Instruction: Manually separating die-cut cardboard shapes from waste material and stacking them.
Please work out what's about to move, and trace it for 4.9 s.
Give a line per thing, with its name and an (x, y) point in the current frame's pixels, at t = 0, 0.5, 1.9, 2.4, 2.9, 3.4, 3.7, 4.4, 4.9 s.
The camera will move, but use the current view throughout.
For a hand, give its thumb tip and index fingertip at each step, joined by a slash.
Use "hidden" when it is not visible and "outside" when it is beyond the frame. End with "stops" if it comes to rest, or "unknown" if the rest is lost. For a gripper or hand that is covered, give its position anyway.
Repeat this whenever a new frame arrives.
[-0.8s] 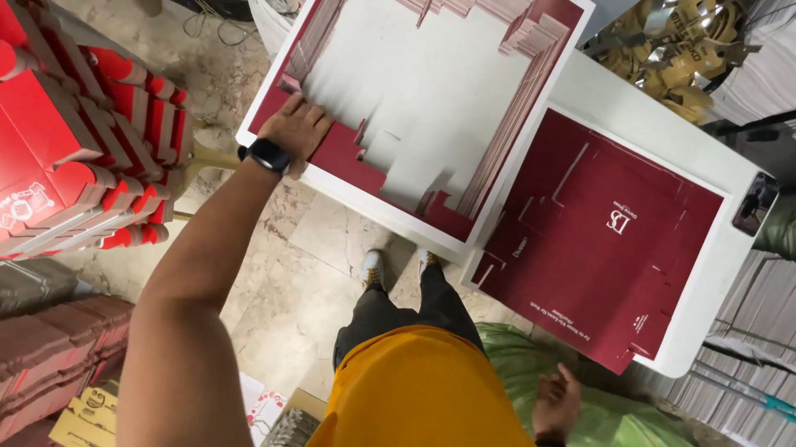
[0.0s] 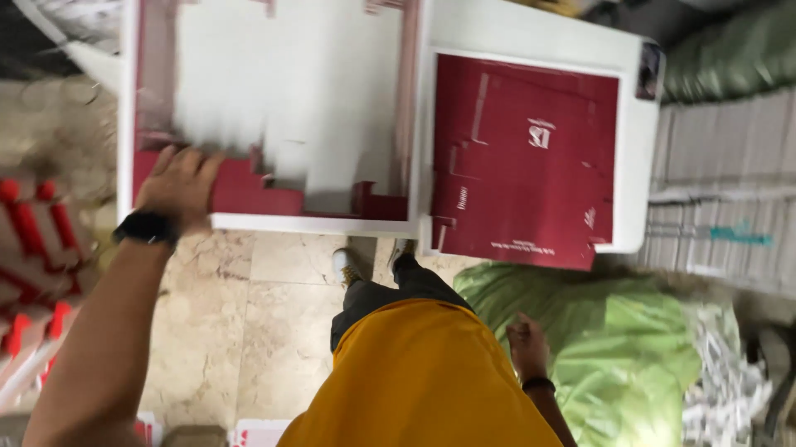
maroon die-cut shoe box blanks: (525, 161) (525, 161) (585, 178) (597, 386) (308, 441) outside outside outside outside
left hand: (210, 230)/(219, 154) (398, 271)/(396, 245) (655, 252)/(620, 252) outside outside outside outside outside outside
right hand: (510, 329)/(519, 315) (556, 294)/(563, 286) (619, 220)/(608, 215) unknown

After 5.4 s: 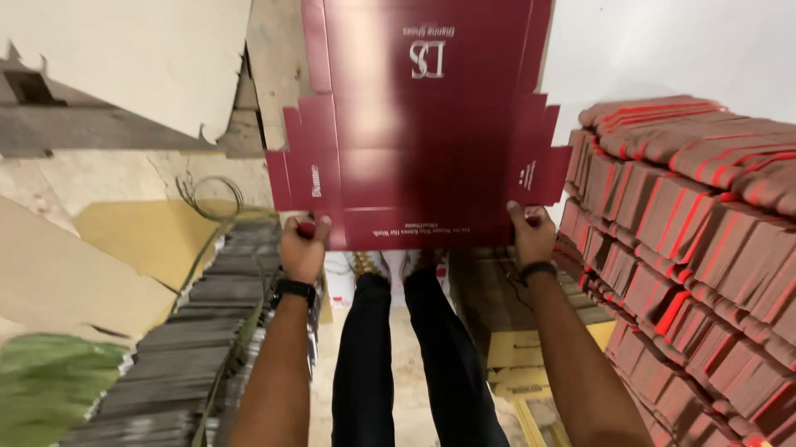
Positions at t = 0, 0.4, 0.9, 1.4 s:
left hand: (326, 218)/(311, 229) (295, 240)/(259, 177) (301, 218)/(287, 149) (296, 238)/(278, 199)
right hand: (512, 203)/(523, 215) (540, 219)/(568, 156) (539, 215)/(532, 147) (548, 191)/(549, 192)

